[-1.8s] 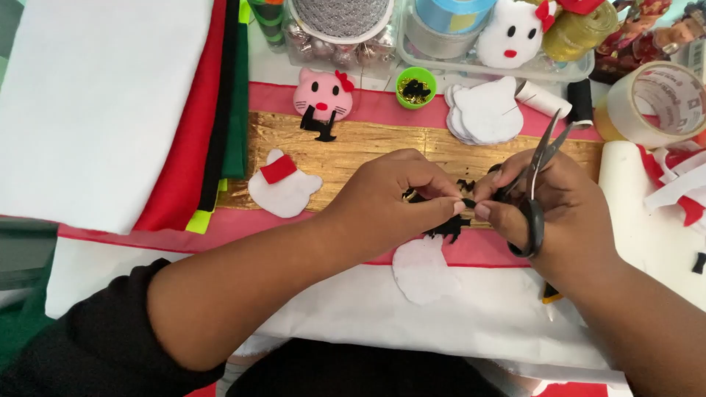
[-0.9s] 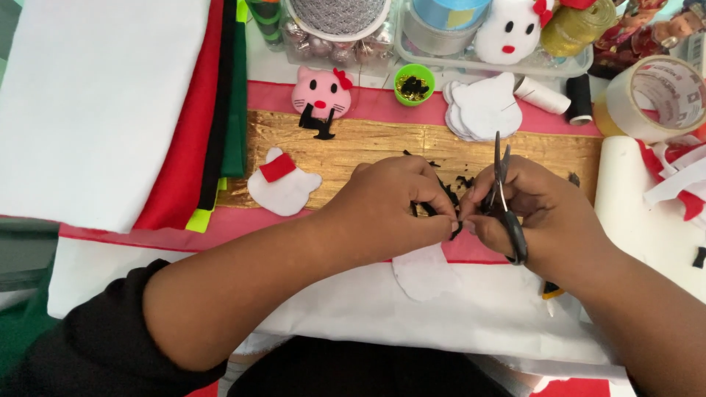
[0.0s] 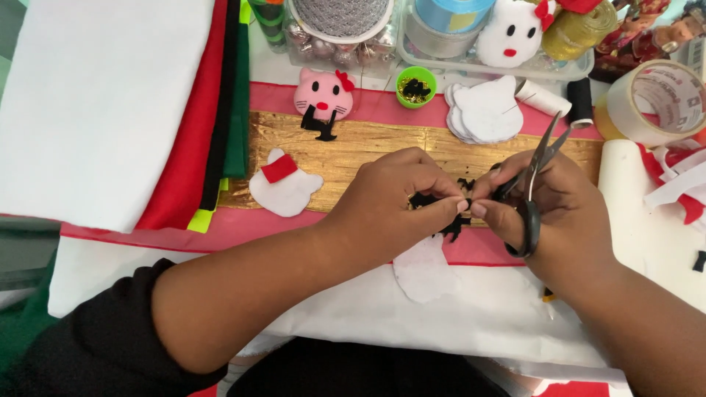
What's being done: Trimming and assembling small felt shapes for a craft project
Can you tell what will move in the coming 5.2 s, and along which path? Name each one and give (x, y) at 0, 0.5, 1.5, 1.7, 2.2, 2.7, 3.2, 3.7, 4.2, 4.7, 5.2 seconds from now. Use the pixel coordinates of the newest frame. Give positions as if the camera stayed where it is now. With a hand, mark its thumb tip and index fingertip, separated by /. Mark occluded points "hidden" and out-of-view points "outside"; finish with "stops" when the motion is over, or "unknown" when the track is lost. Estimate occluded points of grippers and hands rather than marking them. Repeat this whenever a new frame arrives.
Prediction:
black-handled scissors: (527, 192) (487, 204) (501, 198) (515, 194) (528, 191) (516, 204) (531, 191) (481, 209) (474, 212) stops
tiny black felt oval: (468, 204) (454, 170) (464, 209) (462, 208) (470, 200) (467, 219) (469, 211) (456, 169) stops
left hand: (457, 204)/(462, 209) (443, 171)/(439, 179) (450, 207)/(458, 206) (447, 208)/(452, 208) (459, 203)/(463, 201) (451, 221)/(458, 223) (455, 217)/(457, 225) (452, 179)/(446, 187) (450, 181)/(443, 195) (451, 183)/(443, 197) (452, 181)/(446, 191)
right hand: (475, 210)/(498, 185) (449, 225)/(463, 204) (469, 216)/(478, 192) (475, 211)/(491, 188) (477, 208)/(499, 183) (477, 217)/(490, 197) (482, 206)/(502, 187) (448, 234)/(462, 211) (448, 243)/(460, 221) stops

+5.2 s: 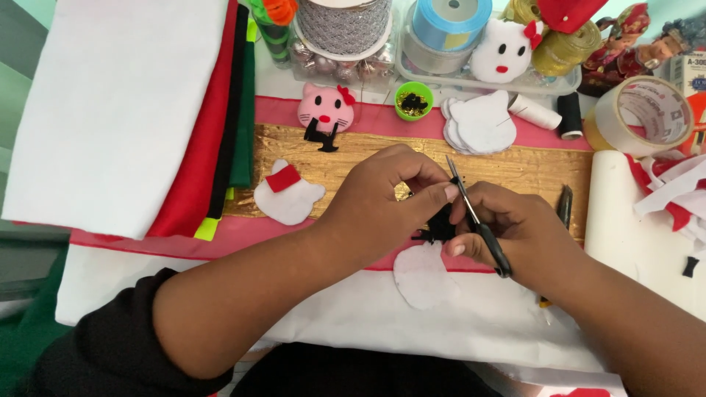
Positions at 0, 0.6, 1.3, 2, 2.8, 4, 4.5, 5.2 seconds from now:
black-handled scissors: (472, 217) (474, 215) (474, 215) (475, 217) (463, 219) (459, 217) (458, 218) (467, 223)
left hand: (450, 190)/(445, 199) (442, 180)/(441, 186) (439, 170)/(437, 178) (444, 179)/(436, 188) (444, 182)/(438, 194) (443, 181)/(434, 195) (435, 178)/(434, 189) (438, 184)/(432, 194)
right hand: (446, 247)/(458, 226) (447, 243)/(462, 226) (445, 243)/(461, 228) (448, 247)/(461, 226) (433, 241)/(445, 230) (427, 241)/(444, 233) (427, 245)/(444, 232) (444, 252)/(452, 235)

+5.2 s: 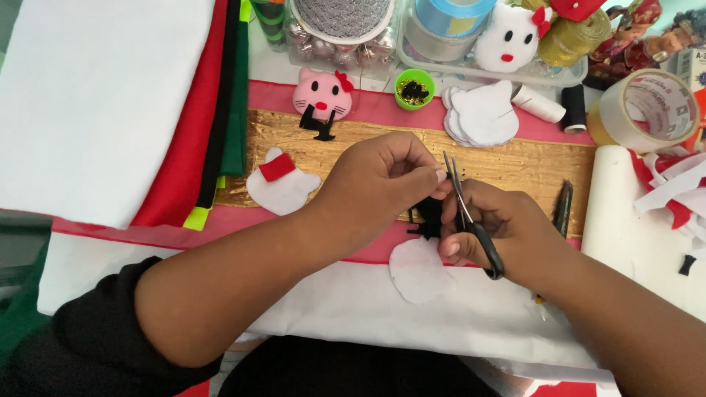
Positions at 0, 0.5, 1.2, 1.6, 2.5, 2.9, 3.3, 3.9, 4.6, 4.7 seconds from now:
black-handled scissors: (467, 216) (466, 219) (471, 212) (528, 190) (524, 188) (522, 182) (467, 215) (466, 208) (474, 203) (476, 202)
tiny black felt oval: (449, 175) (447, 180) (446, 175) (456, 194) (466, 205) (459, 186) (446, 160) (439, 142) (448, 147) (451, 144)
left hand: (439, 175)/(434, 186) (435, 179)/(428, 187) (438, 173)/(431, 182) (444, 191)/(436, 201) (455, 206)/(462, 205) (447, 185)/(440, 193) (436, 158)/(435, 169) (431, 150)/(427, 162) (427, 149)/(441, 149) (423, 146)/(437, 144)
right hand: (443, 246)/(451, 228) (440, 250)/(452, 232) (445, 242)/(455, 225) (476, 208)/(497, 187) (473, 210)/(497, 188) (471, 205)/(492, 186) (436, 239)/(448, 217) (437, 237)/(448, 215) (443, 230)/(454, 213) (445, 230)/(458, 213)

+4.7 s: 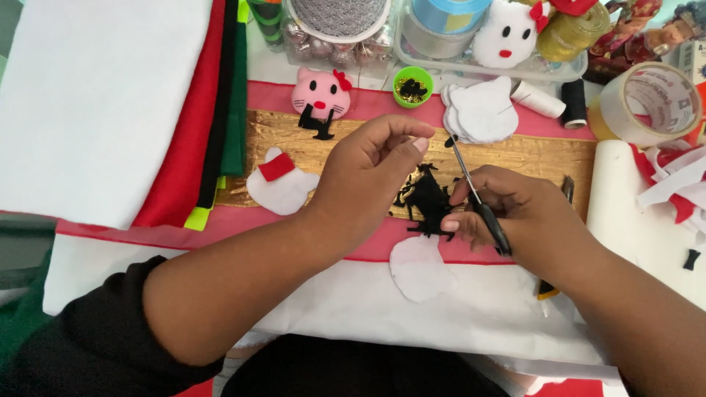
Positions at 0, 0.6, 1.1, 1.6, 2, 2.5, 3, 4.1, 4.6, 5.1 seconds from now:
black-handled scissors: (475, 198) (472, 204) (473, 205) (466, 206) (463, 206) (464, 203) (469, 203) (464, 206) stops
tiny black felt oval: (450, 141) (440, 151) (437, 154) (438, 143) stops
left hand: (421, 143)/(435, 141) (427, 155)/(427, 162) (430, 159)/(427, 169) (432, 150)/(432, 157) (434, 156)/(431, 163) (432, 151)/(432, 158) (431, 149)/(432, 153) (434, 151)/(433, 156) stops
right hand: (445, 227)/(458, 210) (444, 233)/(450, 205) (442, 236)/(447, 204) (437, 232)/(453, 216) (432, 232)/(449, 216) stops

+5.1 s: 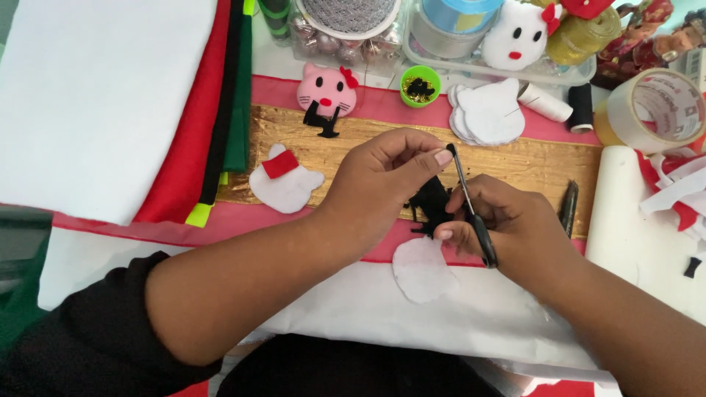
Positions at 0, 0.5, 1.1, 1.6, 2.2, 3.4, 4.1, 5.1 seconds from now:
black-handled scissors: (470, 210) (472, 209) (468, 208) (469, 209) (496, 191) (511, 196) (524, 181) (526, 174)
left hand: (444, 155)/(441, 162) (444, 154)/(443, 161) (445, 156)/(444, 163) (444, 156)/(443, 163) (444, 156)/(440, 165) (437, 167)/(434, 180) (394, 80)/(395, 84) (431, 205)/(406, 182)
right hand: (437, 233)/(455, 220) (439, 232)/(455, 219) (437, 232)/(455, 219) (436, 233)/(456, 220) (457, 213)/(474, 199) (522, 224)/(508, 177) (497, 206)/(517, 157) (486, 197)/(509, 161)

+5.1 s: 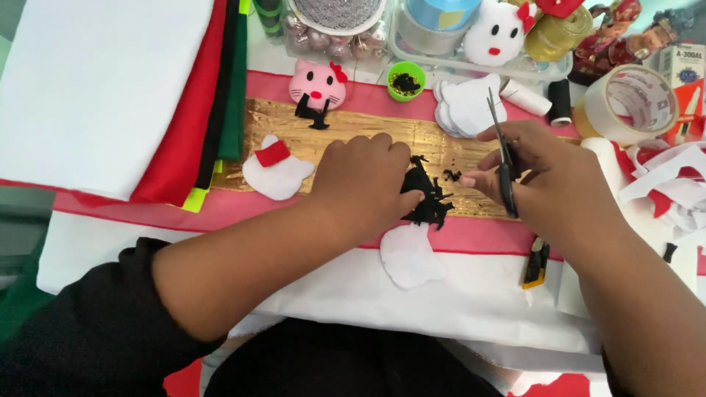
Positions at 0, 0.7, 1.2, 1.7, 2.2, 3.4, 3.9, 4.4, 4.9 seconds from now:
black-handled scissors: (505, 161) (493, 188) (536, 160) (535, 156) (490, 176) (581, 111) (542, 94) (576, 91) (567, 98)
jagged black felt scrap: (421, 187) (448, 192) (471, 173) (469, 174) (436, 192) stops
white felt cat-head cutout: (410, 256) (410, 256) (410, 256) (410, 256) (410, 256) (436, 143) (490, 105) stops
left hand: (417, 193)/(394, 172) (442, 198)/(418, 202) (427, 190)/(411, 195) (405, 171)/(394, 183) (416, 225)/(386, 207) (409, 150)/(431, 129) (465, 107)/(485, 102) (439, 126)/(451, 125) (396, 120)/(420, 134)
right hand: (468, 183)/(489, 149) (460, 201)/(468, 177) (488, 171)/(505, 153) (484, 170)/(503, 152) (457, 195)/(470, 173) (539, 109)/(566, 80) (516, 104)/(535, 80) (554, 90)/(570, 83) (536, 98)/(557, 77)

